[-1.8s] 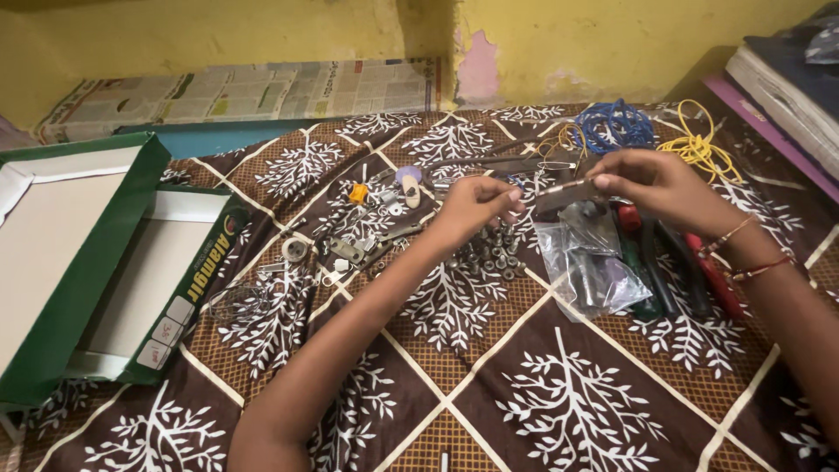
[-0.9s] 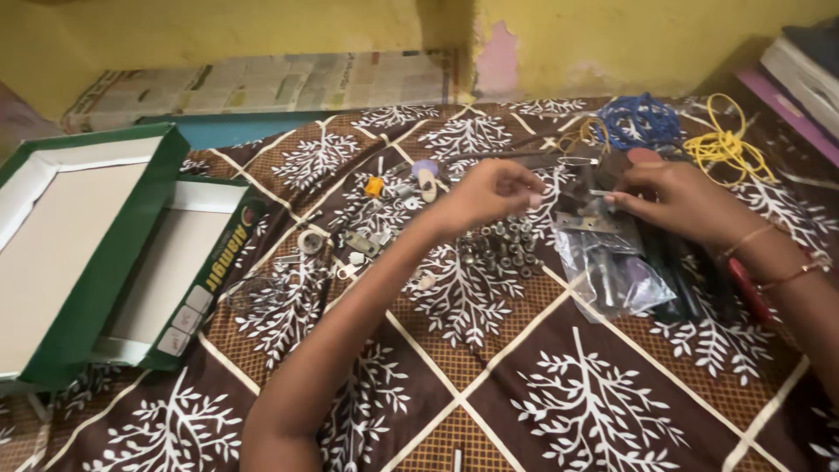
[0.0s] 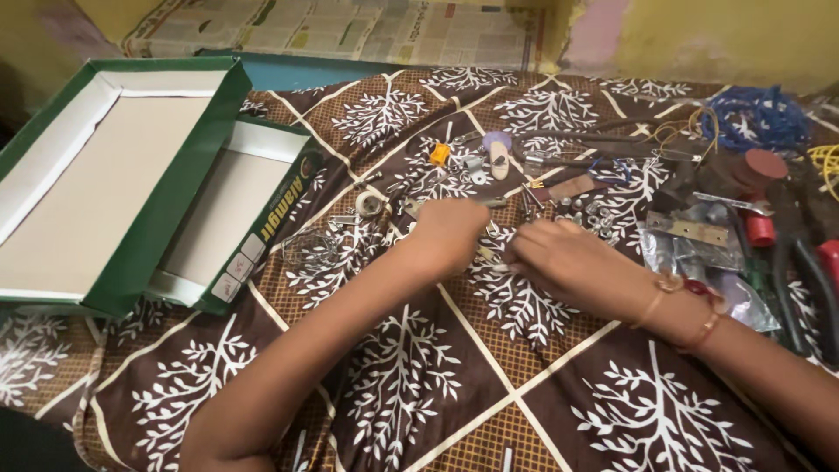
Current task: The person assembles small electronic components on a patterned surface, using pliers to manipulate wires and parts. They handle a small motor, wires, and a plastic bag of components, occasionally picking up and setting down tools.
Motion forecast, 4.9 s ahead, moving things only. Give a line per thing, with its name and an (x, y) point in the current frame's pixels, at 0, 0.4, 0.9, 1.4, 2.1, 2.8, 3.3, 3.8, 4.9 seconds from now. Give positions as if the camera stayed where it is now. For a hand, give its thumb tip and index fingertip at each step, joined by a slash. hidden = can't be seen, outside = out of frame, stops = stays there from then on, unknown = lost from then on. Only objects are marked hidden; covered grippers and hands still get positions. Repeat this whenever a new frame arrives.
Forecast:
beige oval plastic piece: (498, 160) (498, 160) (498, 160) (498, 160) (498, 160) (493, 168) (489, 173) (475, 178) (451, 213)
metal latch piece: (413, 208) (413, 208) (413, 208) (413, 208) (415, 221) (377, 240) hidden hidden hidden
left hand: (467, 238)/(473, 230) (526, 251)/(532, 242) (668, 241)/(672, 207) (571, 247)/(578, 234) (400, 219)/(402, 195) (361, 211)/(377, 191) (446, 214)/(445, 197) (452, 214)/(455, 181) (430, 189)/(435, 171)
right hand: (518, 277)/(522, 260) (559, 272)/(539, 261) (693, 235)/(688, 237) (658, 240)/(649, 207) (461, 253)/(451, 217) (452, 185)/(430, 162) (494, 190)/(481, 164) (482, 193)/(463, 164) (466, 221)/(453, 203)

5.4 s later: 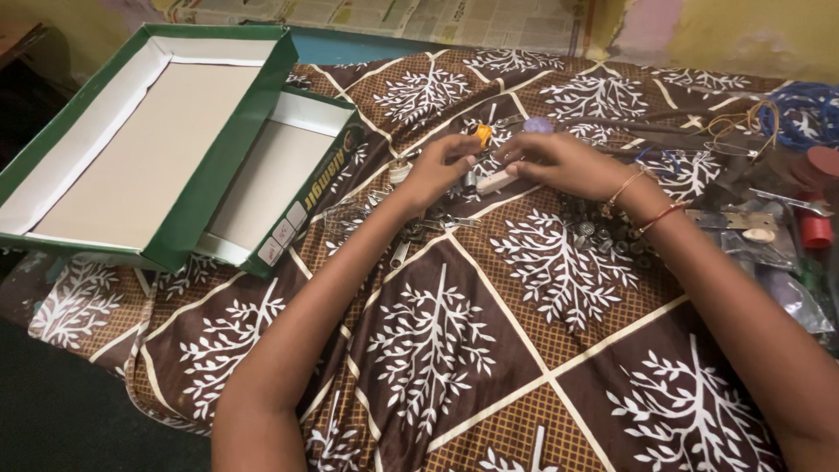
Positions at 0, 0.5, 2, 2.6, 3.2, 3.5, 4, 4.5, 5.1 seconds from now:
round purple cap: (537, 127) (537, 127) (527, 127) (524, 138) (522, 136) (524, 137) (559, 113) (576, 132) hidden
left hand: (473, 160)/(478, 143) (474, 162)/(476, 136) (472, 157)/(479, 151) (472, 160)/(478, 154) (477, 163)/(479, 158) (479, 167)/(484, 155) (478, 168)/(477, 159) (456, 162)/(461, 148) (466, 144)/(467, 138)
right hand: (512, 171)/(500, 163) (503, 189)/(493, 175) (535, 151)/(536, 131) (539, 146)/(539, 138) (532, 148)/(523, 120) (535, 148)/(524, 111) (578, 114)/(568, 95) (579, 127)/(583, 106) (521, 153)/(514, 142)

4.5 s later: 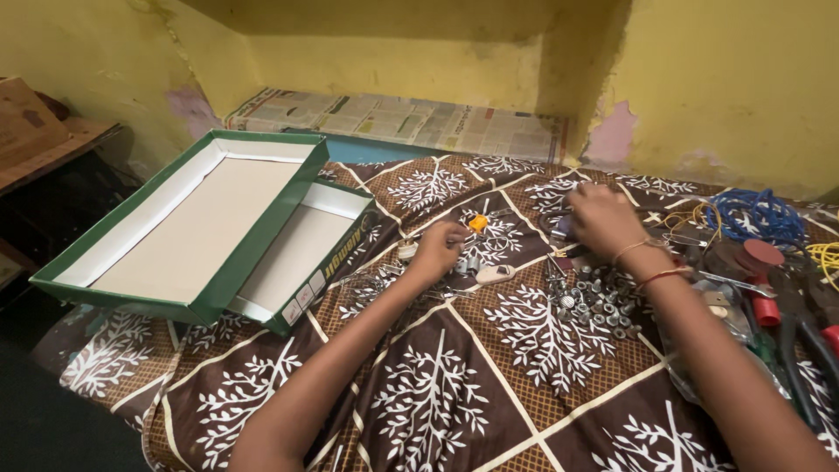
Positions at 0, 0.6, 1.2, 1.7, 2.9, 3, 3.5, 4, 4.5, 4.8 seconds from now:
left hand: (462, 244)/(467, 233) (471, 230)/(472, 225) (472, 216)/(473, 210) (472, 243)/(469, 229) (530, 253)/(529, 251) (533, 250)/(531, 246) (573, 305)/(573, 307) (559, 296)/(568, 304) stops
right hand: (566, 220)/(569, 204) (517, 239)/(512, 230) (543, 232)/(536, 225) (544, 235)/(531, 229) (534, 241)/(528, 237) (539, 239)/(530, 234) (593, 293)/(585, 277) (588, 308)/(579, 290) (588, 305)/(579, 289) (593, 315)/(577, 293)

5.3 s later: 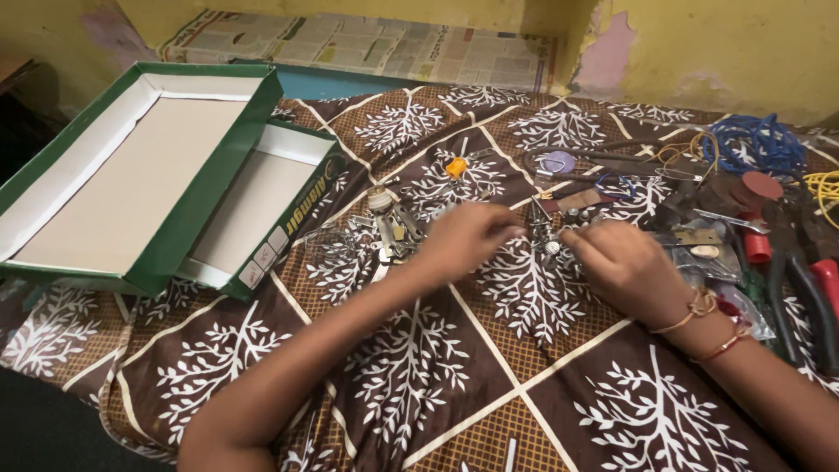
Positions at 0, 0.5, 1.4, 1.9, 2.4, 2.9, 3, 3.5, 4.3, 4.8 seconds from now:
left hand: (518, 241)/(514, 236) (430, 238)/(434, 233) (556, 168)/(551, 158) (556, 175)/(551, 167) (557, 164)/(556, 156) (568, 168)/(563, 167) (571, 179)/(568, 165) (570, 174)/(562, 170) (568, 162)/(567, 160) (573, 165)/(577, 152)
right hand: (583, 252)/(567, 234) (588, 248)/(569, 232) (680, 149)/(688, 141) (594, 163)/(600, 161) (601, 155)/(597, 153) (594, 159)/(590, 154) (592, 158)/(590, 152) (596, 163)/(594, 158) (580, 161)/(589, 156) (591, 157)/(591, 150)

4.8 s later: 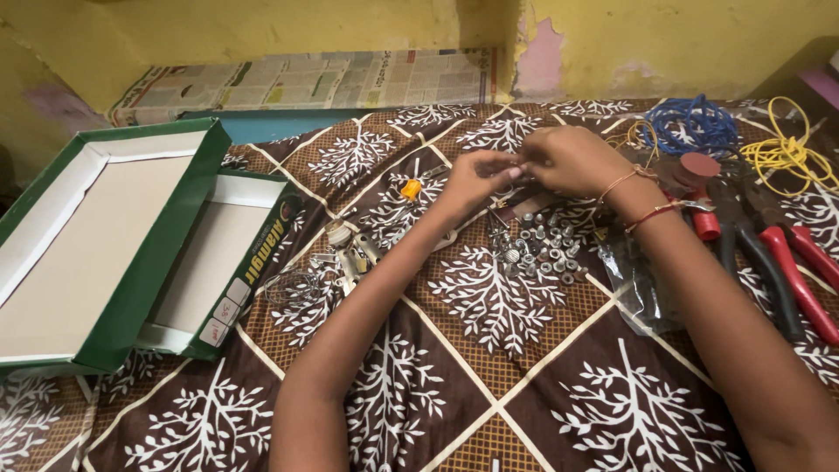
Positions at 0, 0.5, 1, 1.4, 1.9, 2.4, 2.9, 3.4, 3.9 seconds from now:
left hand: (516, 174)/(518, 161) (509, 167)/(512, 162) (510, 167)/(509, 153) (520, 177)/(522, 169) (508, 162)/(511, 163) (517, 181)/(519, 177) (512, 179)/(512, 180) (508, 175)/(513, 167) (513, 181)/(511, 183)
right hand: (530, 166)/(529, 159) (535, 165)/(524, 160) (528, 163)/(529, 160) (526, 160)/(530, 158) (534, 161)/(539, 157) (547, 166)/(550, 164) (529, 178)/(524, 172) (525, 170)/(528, 164) (534, 169)/(525, 153)

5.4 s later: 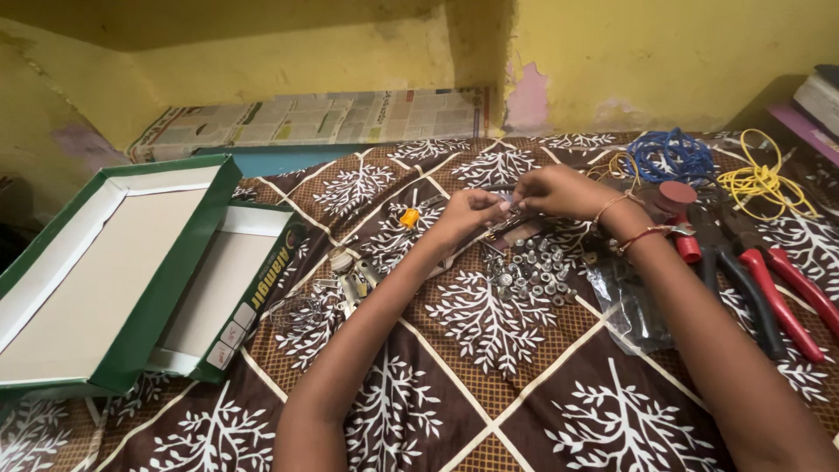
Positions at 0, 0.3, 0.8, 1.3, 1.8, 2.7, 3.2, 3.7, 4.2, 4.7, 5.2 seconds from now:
left hand: (505, 208)/(507, 209) (505, 208)/(508, 209) (506, 212)/(510, 211) (508, 211)/(511, 211) (506, 208)/(510, 210) (509, 213)/(510, 215) (515, 213)/(517, 211) (510, 208)/(513, 209) (502, 205)/(504, 204) (498, 197)/(497, 193) (501, 199)/(497, 194)
right hand: (525, 205)/(518, 199) (526, 199)/(520, 192) (517, 204)/(513, 198) (524, 205)/(518, 197) (526, 205)/(519, 198) (515, 201)/(513, 196) (515, 199)/(513, 194) (505, 204)/(514, 199) (501, 195)/(517, 197) (500, 190)/(517, 195) (504, 188)/(519, 195)

